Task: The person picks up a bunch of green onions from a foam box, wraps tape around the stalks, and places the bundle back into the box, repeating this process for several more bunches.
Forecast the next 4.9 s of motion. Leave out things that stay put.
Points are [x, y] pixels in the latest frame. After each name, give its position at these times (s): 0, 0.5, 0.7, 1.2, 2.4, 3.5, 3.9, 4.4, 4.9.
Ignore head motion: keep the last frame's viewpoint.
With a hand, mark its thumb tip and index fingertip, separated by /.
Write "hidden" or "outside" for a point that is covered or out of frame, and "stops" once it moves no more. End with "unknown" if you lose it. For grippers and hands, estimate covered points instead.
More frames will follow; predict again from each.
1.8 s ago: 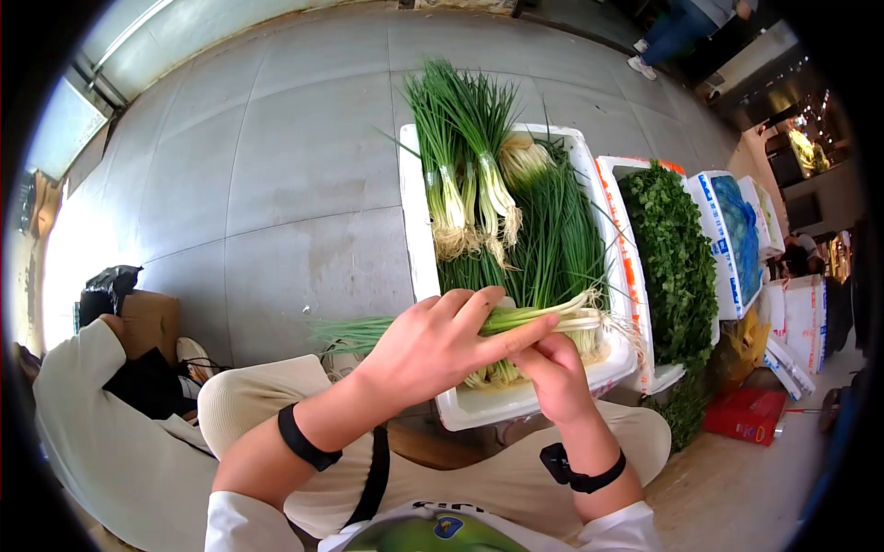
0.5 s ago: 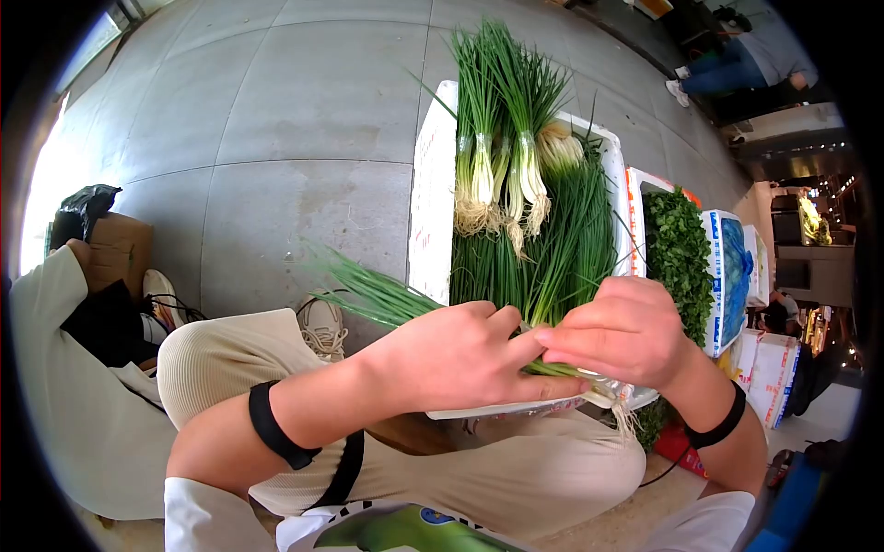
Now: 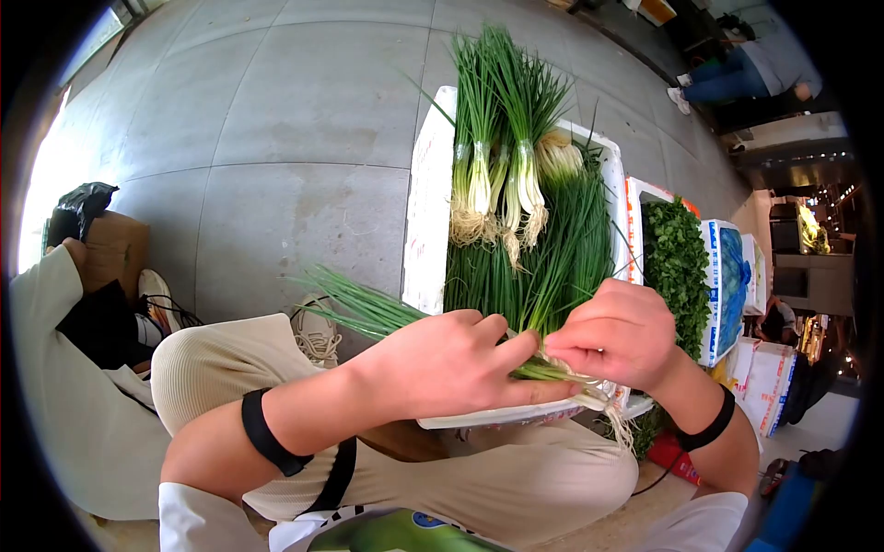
bunch of green onions: [504, 359] [485, 352] [475, 338] [478, 342] [454, 320] [457, 326] [448, 312] [508, 247] [576, 345]
roll of tape: hidden hidden hidden hidden hidden hidden hidden [509, 306] [548, 392]
left hand: [488, 367]/[577, 381] [485, 368]/[561, 363] [469, 351]/[555, 348] [465, 357]/[551, 354] [462, 331]/[529, 317] [457, 341]/[536, 321] [452, 327]/[537, 314] [515, 348]/[479, 132] [530, 415]/[597, 258]
right hand: [555, 344]/[555, 334] [659, 202]/[656, 199] [669, 179]/[656, 177] [669, 182]/[652, 172] [626, 143]/[630, 142] [635, 152]/[616, 157] [675, 130]/[653, 129] [632, 360]/[629, 359] [536, 408]/[582, 378]

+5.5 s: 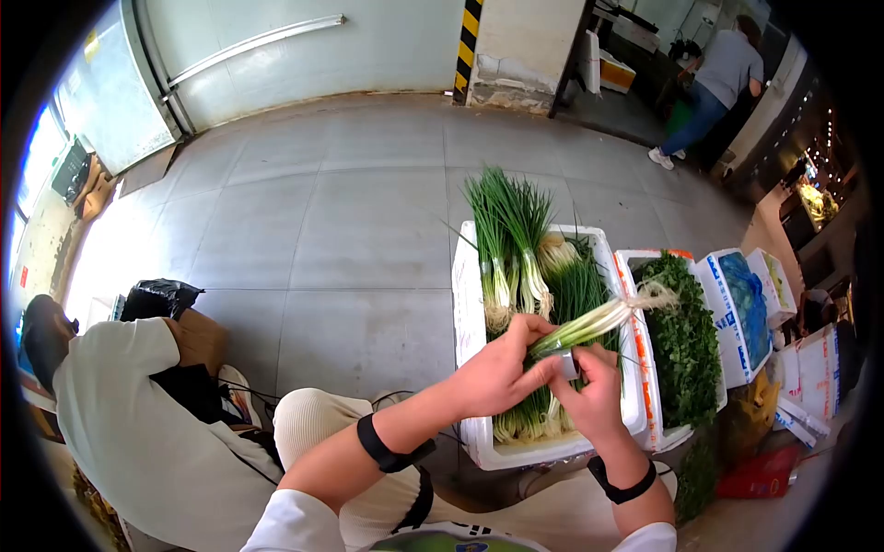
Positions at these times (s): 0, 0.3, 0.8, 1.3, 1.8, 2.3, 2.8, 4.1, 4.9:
roll of tape: [564, 364] [557, 363] [553, 339] [563, 339] [562, 331] [564, 327] [570, 333] [577, 350] [564, 336]
left hand: [551, 363]/[541, 327] [543, 351]/[533, 330] [541, 358]/[535, 341] [544, 365]/[562, 332] [535, 356]/[559, 322] [537, 353]/[539, 335] [551, 369]/[559, 333] [548, 368]/[548, 339] [537, 352]/[538, 329]
right hand: [548, 370]/[557, 355] [539, 368]/[547, 353] [541, 359]/[545, 348] [547, 356]/[557, 351] [546, 350]/[554, 340] [544, 363]/[560, 336] [552, 352]/[562, 341] [558, 351]/[567, 338] [547, 357]/[562, 341]

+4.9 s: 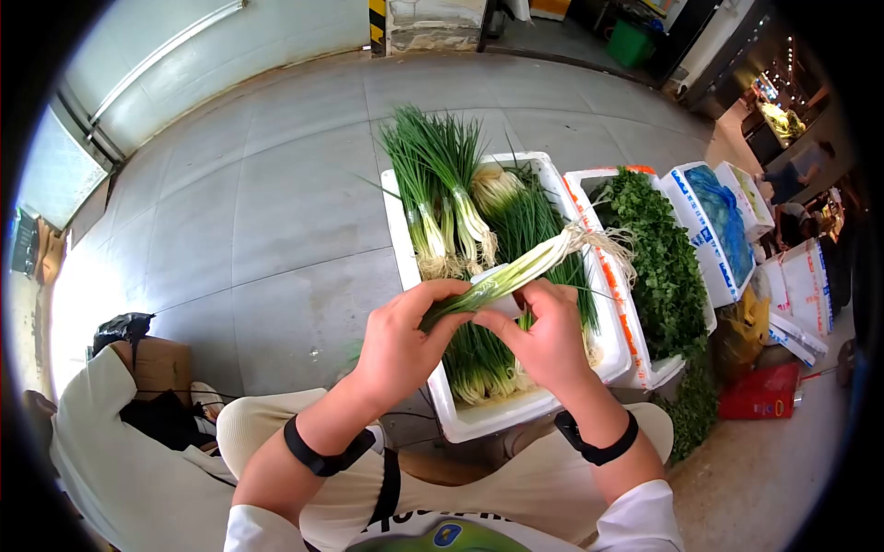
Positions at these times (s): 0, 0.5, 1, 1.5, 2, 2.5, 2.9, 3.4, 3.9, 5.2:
bunch of green onions: [477, 295] [489, 308] [482, 292] [470, 285] [473, 293] [471, 308] [469, 304] [480, 296] [474, 286] [460, 297]
roll of tape: [496, 286] [495, 284] [491, 280] [486, 302] [481, 303] [468, 286] [472, 283] [471, 281] [490, 304] [484, 274]
left hand: [463, 311]/[458, 284] [464, 320]/[477, 297] [462, 327]/[473, 264] [476, 320]/[464, 252] [473, 311]/[468, 257] [483, 325]/[453, 274] [484, 321]/[459, 290] [479, 312]/[454, 290] [479, 304]/[473, 256] [486, 307]/[464, 276]
right hand: [476, 317]/[495, 292] [484, 330]/[493, 296] [479, 305]/[490, 285] [470, 307]/[475, 289] [466, 329]/[476, 295] [469, 325]/[475, 296] [468, 320]/[478, 288] [465, 318]/[473, 293] [476, 309]/[480, 296] [479, 312]/[482, 285]

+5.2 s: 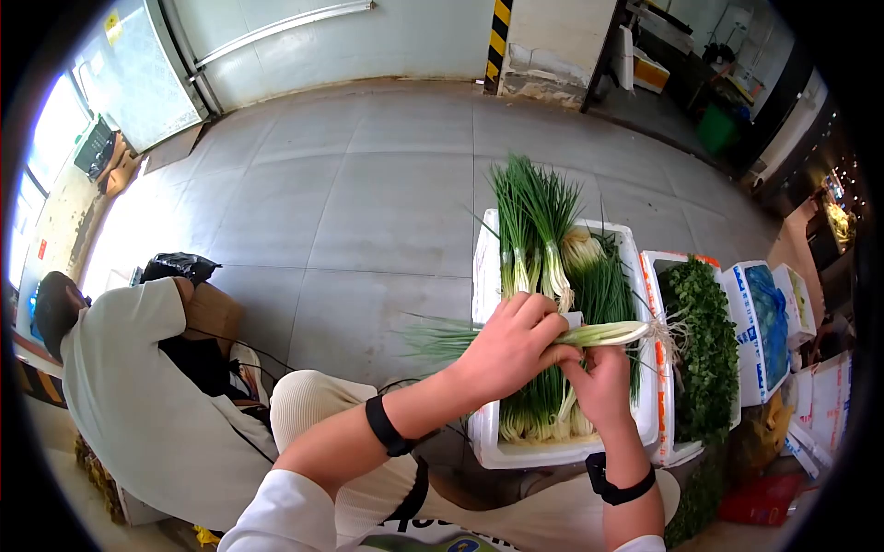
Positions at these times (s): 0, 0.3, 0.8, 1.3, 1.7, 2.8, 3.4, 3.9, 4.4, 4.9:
bunch of green onions: [550, 337] [563, 331] [557, 327] [551, 334] [543, 326] [472, 262] [527, 203] [543, 243] [546, 254] [546, 260]
roll of tape: [570, 323] [572, 324] [569, 348] [566, 352] [564, 356] [580, 399] [545, 415] [551, 409] [552, 403] [560, 403]
left hand: [572, 349]/[563, 319] [565, 346]/[557, 320] [568, 350]/[568, 307] [569, 355]/[556, 317] [563, 338]/[541, 315] [499, 272]/[477, 257] [523, 189]/[538, 183] [526, 251]/[536, 248] [541, 267]/[552, 265] [552, 264]/[556, 264]
right hand: [558, 354]/[566, 332] [554, 352]/[563, 345] [552, 356]/[560, 342] [549, 363]/[554, 346] [540, 359]/[545, 350] [562, 412]/[563, 403] [524, 436]/[534, 424] [531, 430]/[540, 423] [532, 427]/[544, 417] [535, 426]/[546, 413]

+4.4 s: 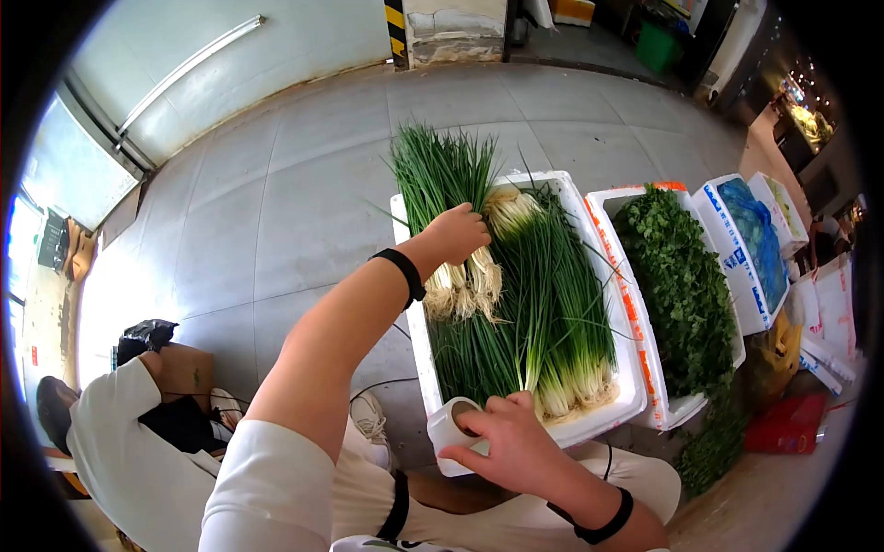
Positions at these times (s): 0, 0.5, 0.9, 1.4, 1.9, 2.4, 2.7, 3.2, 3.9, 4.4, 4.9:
bunch of green onions: [467, 228] [464, 236] [464, 246] [461, 235] stops
roll of tape: [454, 426] [457, 422] [457, 410] [479, 396] [466, 412] [429, 278] [424, 264] stops
bunch of green onions: hidden hidden hidden hidden hidden hidden hidden hidden [535, 346] [556, 346] [540, 381]
left hand: [462, 244]/[475, 238] [469, 239]/[473, 239] [460, 256]/[477, 256] [454, 398]/[493, 373] [438, 430]/[463, 405] [423, 298]/[426, 269] [423, 289]/[422, 264] [422, 294]/[427, 266] [422, 418]/[429, 386] [461, 390]/[468, 344] [537, 394]/[550, 332]
right hand: [445, 451]/[466, 433] [447, 450]/[467, 429] [456, 442]/[472, 426] [490, 429]/[483, 402] [485, 438]/[474, 413] [679, 395]/[661, 354] [616, 537]/[609, 520] [519, 386]/[518, 371] [519, 384]/[545, 360] [598, 360]/[568, 324] [615, 410]/[559, 355]

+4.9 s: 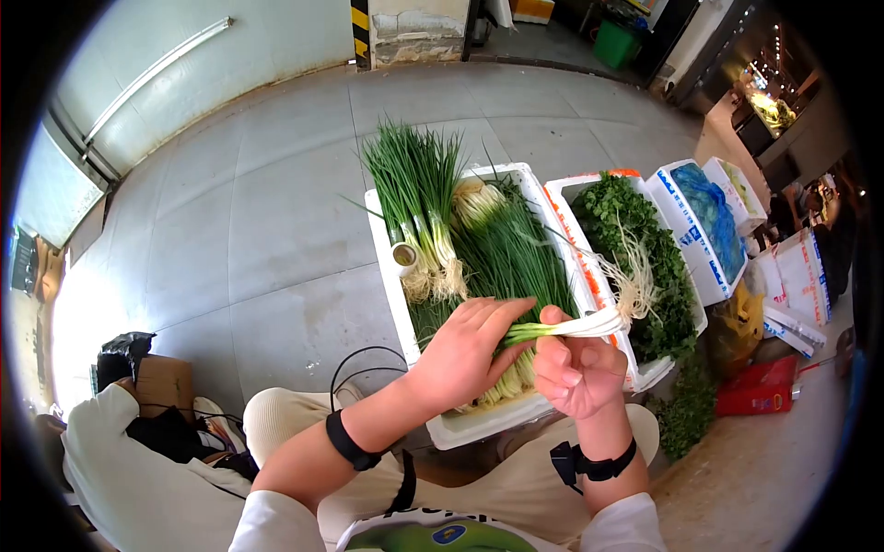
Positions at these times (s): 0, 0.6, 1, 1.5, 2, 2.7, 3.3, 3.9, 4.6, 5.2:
bunch of green onions: [528, 331] [448, 243] [518, 286] [521, 302] [493, 280] [504, 294] [502, 296] [467, 267] [418, 231] [415, 232]
left hand: [524, 348]/[531, 291] [459, 266]/[472, 241] [508, 313]/[513, 250] [509, 326]/[503, 292] [492, 322]/[506, 286] [490, 327]/[505, 301] [487, 327]/[502, 308] [460, 300]/[470, 273] [412, 260]/[418, 235] [401, 264]/[400, 235]
right hand: [594, 346]/[542, 306] [521, 323]/[519, 292] [525, 313]/[541, 269] [540, 299]/[534, 277] [533, 313]/[523, 265] [512, 306]/[526, 296] [518, 302]/[526, 299] [547, 291]/[556, 284] [541, 184]/[538, 181] [535, 175]/[530, 176]

